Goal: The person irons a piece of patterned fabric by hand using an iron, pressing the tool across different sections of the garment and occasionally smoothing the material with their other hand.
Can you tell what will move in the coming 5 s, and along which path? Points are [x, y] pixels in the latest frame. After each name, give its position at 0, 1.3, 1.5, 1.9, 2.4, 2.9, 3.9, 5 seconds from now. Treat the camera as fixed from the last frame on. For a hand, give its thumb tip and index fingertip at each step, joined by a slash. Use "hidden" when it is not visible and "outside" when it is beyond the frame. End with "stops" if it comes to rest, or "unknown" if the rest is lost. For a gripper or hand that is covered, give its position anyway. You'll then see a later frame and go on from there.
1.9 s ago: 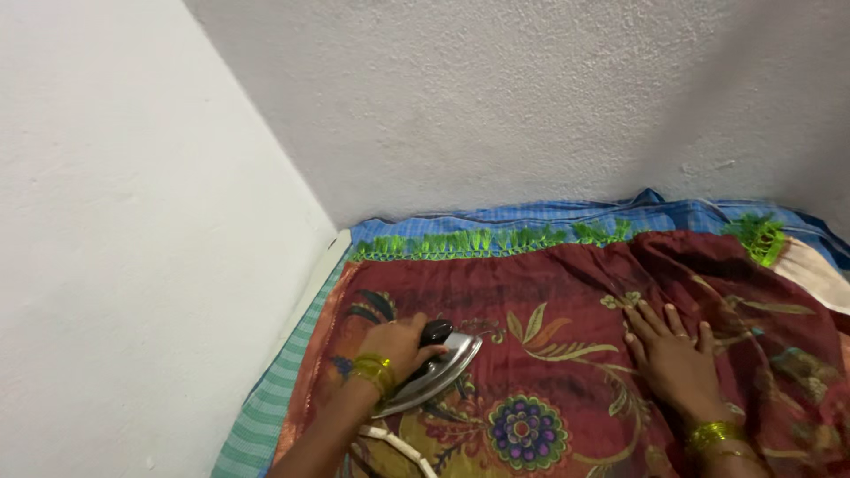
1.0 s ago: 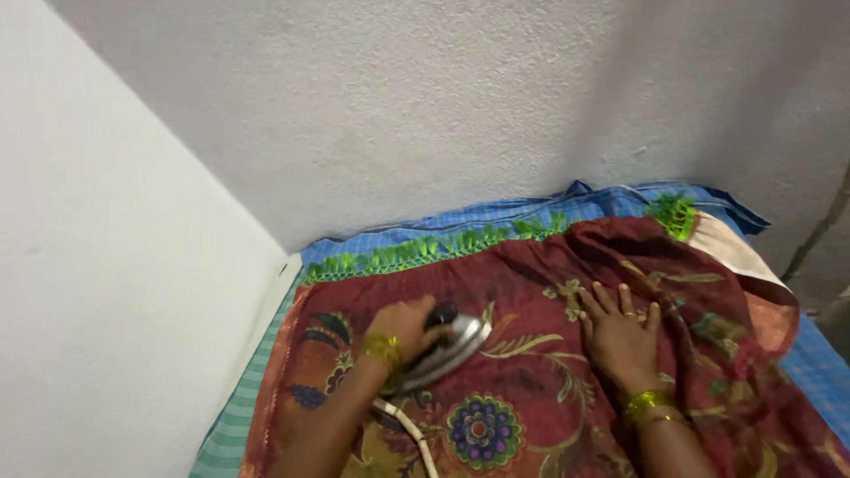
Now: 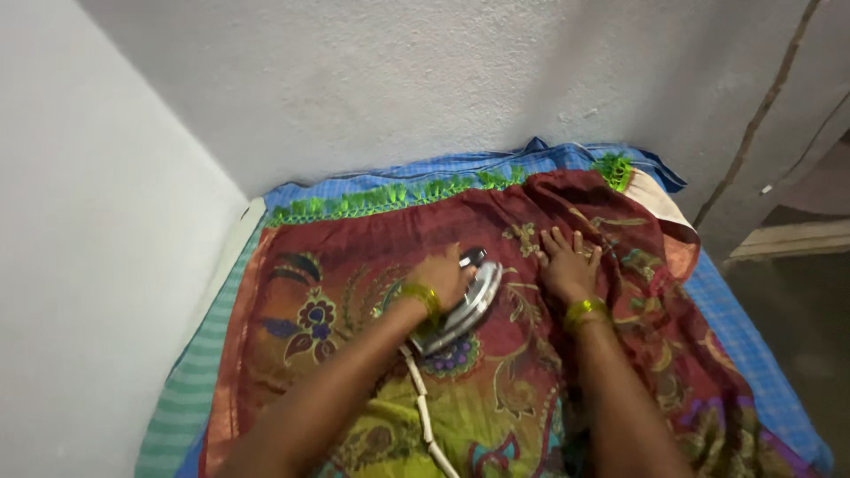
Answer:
metal iron with black handle: [460, 303] [530, 375] [478, 364] [424, 386] [393, 385] [266, 463] [518, 357] [340, 365]
maroon floral fabric with green tassels: [465, 348] [465, 348] [465, 348] [453, 358] [455, 363] [402, 369] [363, 345] [363, 345]
left hand: [471, 268]/[452, 248] [235, 441]/[186, 425] [249, 477]/[208, 474] outside outside [175, 475]/[171, 441] [332, 299]/[320, 276] [246, 268]/[289, 253]
right hand: [541, 256]/[545, 234] [538, 369]/[556, 339] [474, 347]/[481, 303] [420, 377]/[431, 345] [377, 371]/[387, 339] [242, 457]/[236, 412] [525, 352]/[525, 299] [328, 354]/[344, 329]

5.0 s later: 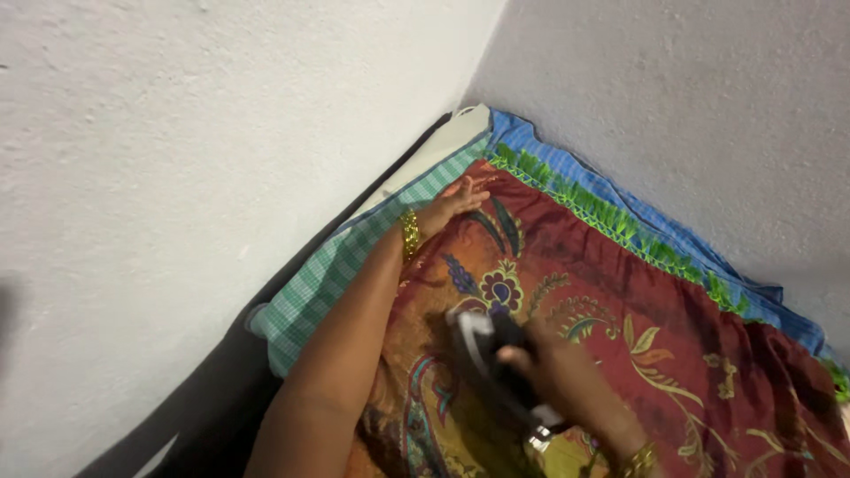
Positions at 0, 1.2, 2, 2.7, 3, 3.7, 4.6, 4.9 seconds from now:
metal iron with black handle: [499, 369] [430, 341] [502, 259] [664, 371] [644, 368] [480, 436] outside outside
left hand: [466, 185]/[485, 194] [369, 126]/[427, 131] [467, 234]/[467, 198] [455, 240]/[459, 203] [474, 250]/[478, 213] [451, 252]/[459, 217] stops
right hand: [504, 354]/[523, 338] [427, 325]/[448, 303] [508, 213]/[533, 221] [673, 326]/[700, 340] [657, 328]/[677, 338] [503, 433]/[533, 420] outside [729, 460]/[755, 463]

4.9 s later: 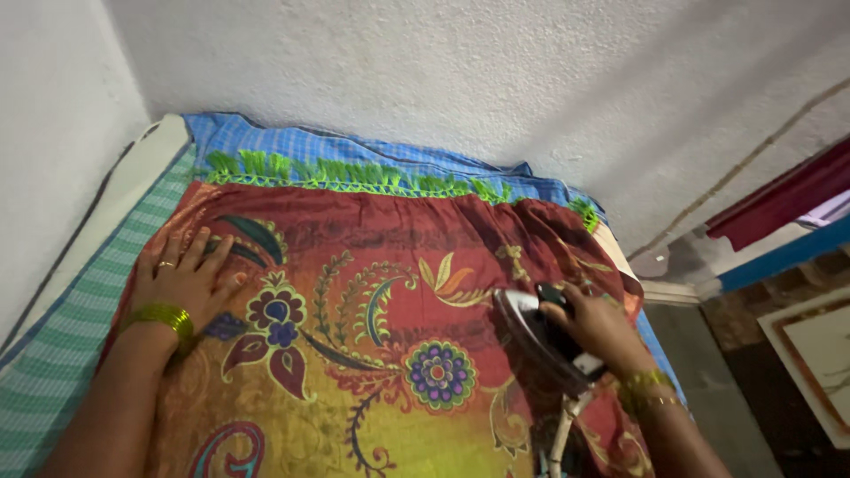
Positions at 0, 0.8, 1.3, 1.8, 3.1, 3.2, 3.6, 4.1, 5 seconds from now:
metal iron with black handle: [550, 335] [532, 324] [488, 428] [478, 404] [478, 404] [478, 404] [484, 408] [481, 288] [257, 406]
maroon floral fabric with green tassels: [422, 356] [422, 356] [422, 356] [417, 336] [414, 336] [416, 338] [420, 359] stops
left hand: [238, 279]/[225, 236] [237, 278]/[220, 234] [236, 272]/[220, 229] [233, 276]/[220, 232] [229, 274]/[214, 230] [229, 273]/[213, 227] [227, 272]/[211, 229] [239, 266]/[218, 225] [214, 250]/[210, 216]
right hand: [546, 309]/[563, 298] [526, 300]/[543, 288] [497, 443]/[512, 405] [536, 260]/[559, 244] [532, 260]/[543, 233] [554, 277]/[568, 258] [487, 401]/[504, 379] [470, 266]/[495, 246] [222, 447]/[274, 389]

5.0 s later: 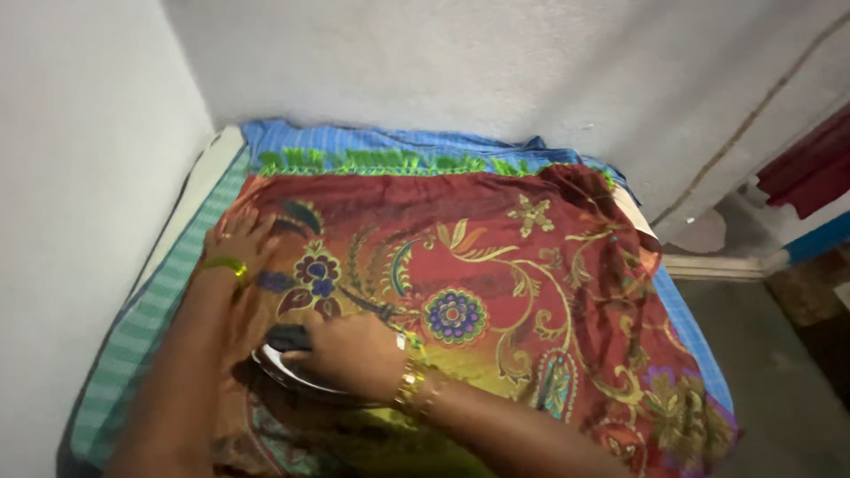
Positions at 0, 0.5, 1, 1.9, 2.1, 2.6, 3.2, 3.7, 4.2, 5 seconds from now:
metal iron with black handle: [316, 361] [329, 331] [337, 297] [330, 259] [308, 285] [307, 352] [256, 267] [192, 387] [229, 251] [282, 272]
maroon floral fabric with green tassels: [452, 325] [452, 325] [437, 316] stops
left hand: [274, 243]/[269, 217] [321, 272]/[260, 237] [364, 271]/[366, 203] [354, 224]/[326, 200] [334, 253]/[305, 225] [331, 322]/[301, 280] [279, 236]/[246, 202] [211, 345]/[181, 327] [244, 203]/[215, 198] [312, 232]/[281, 213]
right hand: [287, 365]/[323, 330] [343, 287]/[334, 276] [590, 238]/[595, 215] [699, 295]/[717, 297] [593, 252]/[611, 239] [496, 254]/[496, 246] [479, 280]/[478, 251] [474, 287]/[473, 258] [476, 286]/[477, 256] [477, 295]/[476, 264]

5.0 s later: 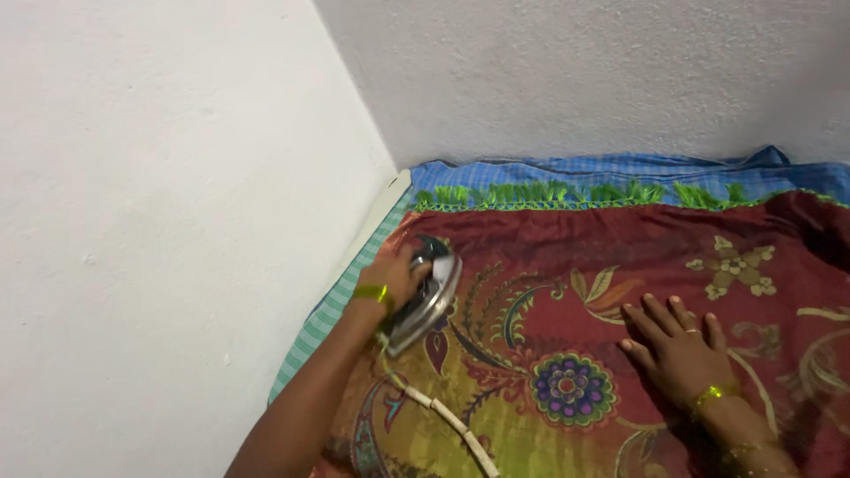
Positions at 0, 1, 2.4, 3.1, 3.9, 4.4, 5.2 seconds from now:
metal iron with black handle: [425, 295] [411, 265] [474, 234] [532, 257] [566, 300] [611, 238] [461, 476]
left hand: [430, 264]/[410, 246] [411, 229]/[392, 229] [484, 200]/[460, 199] [554, 234]/[524, 220] [589, 293]/[564, 265] [644, 211]/[610, 195] outside/[446, 445]
right hand: [626, 346]/[630, 305] [630, 345]/[631, 308] [643, 341]/[646, 303] [648, 336]/[657, 298] [659, 325]/[684, 292] [674, 319]/[701, 289] [688, 328]/[718, 296]

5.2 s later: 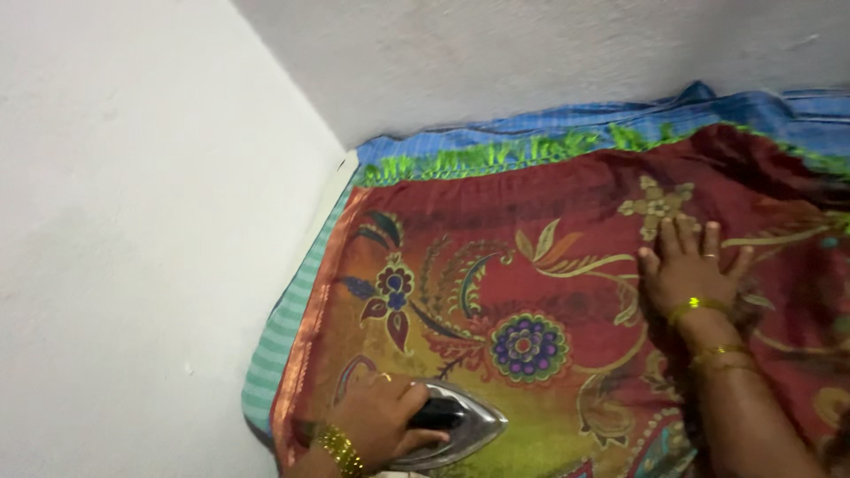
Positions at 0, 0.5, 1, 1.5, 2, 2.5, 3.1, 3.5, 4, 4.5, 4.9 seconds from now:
metal iron with black handle: [441, 425] [369, 295] [349, 422] [355, 296] [369, 245] [426, 363] [454, 206] [489, 283] [548, 324] [569, 204] [590, 345]
left hand: [446, 438]/[424, 399] [367, 278]/[341, 276] [345, 441]/[325, 405] [361, 282]/[338, 256] [374, 229]/[347, 223] [441, 367]/[412, 337] [470, 177]/[437, 176] [509, 272]/[488, 249] [564, 316]/[525, 290] [592, 182]/[562, 161] [610, 341]/[577, 305]
right hand: [644, 251]/[669, 216] [648, 243]/[675, 207] [647, 242]/[675, 220] [641, 247]/[662, 212] [635, 247]/[657, 210] [637, 252]/[657, 215] [632, 252]/[652, 215] [636, 254]/[653, 217] [654, 243]/[672, 211] [673, 237]/[691, 204] [680, 234]/[692, 202]

